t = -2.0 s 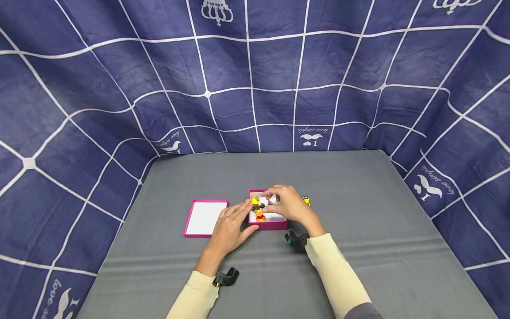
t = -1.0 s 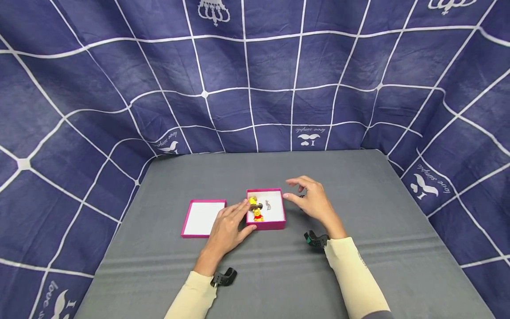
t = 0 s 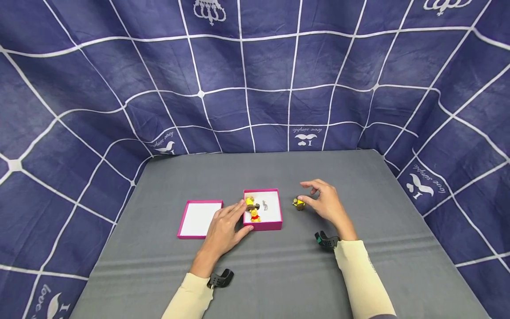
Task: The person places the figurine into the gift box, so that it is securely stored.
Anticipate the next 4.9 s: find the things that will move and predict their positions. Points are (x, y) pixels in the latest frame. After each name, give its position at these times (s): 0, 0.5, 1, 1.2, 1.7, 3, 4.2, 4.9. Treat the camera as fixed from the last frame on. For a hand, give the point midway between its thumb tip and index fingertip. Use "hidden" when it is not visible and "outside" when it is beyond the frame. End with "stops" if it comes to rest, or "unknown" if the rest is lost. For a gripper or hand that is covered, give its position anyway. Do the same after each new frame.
small yellow and black figurine: (299, 204) (299, 202) (300, 201) (301, 202) (302, 202) (301, 200) (300, 193) (293, 190)
right hand: (298, 193) (299, 199) (297, 201) (297, 203) (297, 204) (299, 202) (297, 197) (290, 193)

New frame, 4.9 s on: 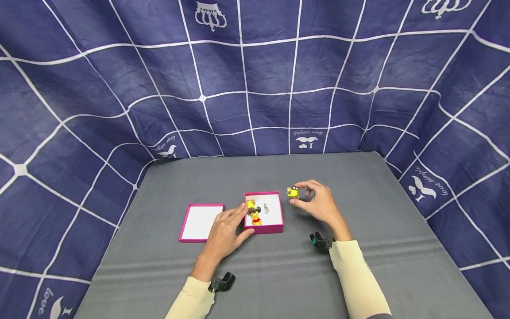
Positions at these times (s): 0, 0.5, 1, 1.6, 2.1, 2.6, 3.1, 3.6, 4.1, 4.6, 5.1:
small yellow and black figurine: (293, 192) (287, 194) (280, 199) (274, 205) (269, 211) (267, 213) (266, 215) stops
right hand: (291, 196) (284, 197) (278, 201) (272, 208) (267, 214) (263, 216) stops

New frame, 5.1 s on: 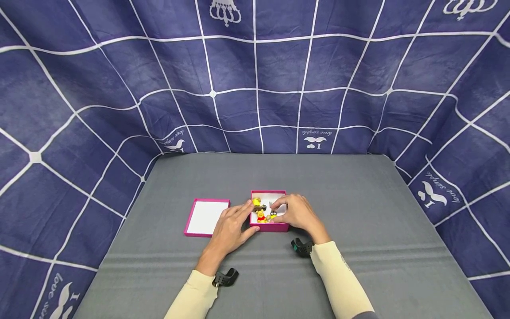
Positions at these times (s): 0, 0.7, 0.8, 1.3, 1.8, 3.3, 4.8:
left hand: (253, 220) (252, 219) (252, 219) (235, 205) (210, 204) (186, 207) (187, 221)
right hand: (269, 217) (267, 202) (266, 200) (253, 194) (227, 200) (214, 217) (212, 219)

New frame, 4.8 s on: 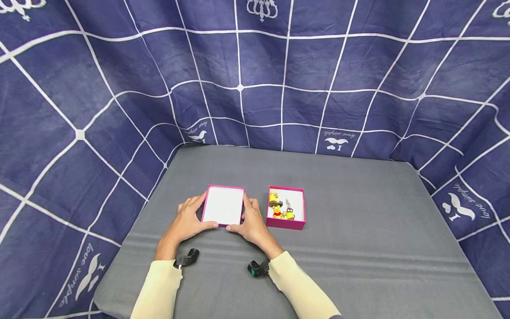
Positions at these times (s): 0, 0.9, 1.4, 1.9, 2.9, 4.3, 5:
pink gift box lid with white interior: (223, 206) (241, 183) (263, 177) (282, 175) (299, 193) (293, 198) (289, 201)
left hand: (207, 210) (222, 189) (241, 184) (257, 184) (272, 204) (268, 206) (269, 213)
right hand: (232, 211) (250, 189) (271, 184) (290, 185) (307, 204) (306, 210) (299, 216)

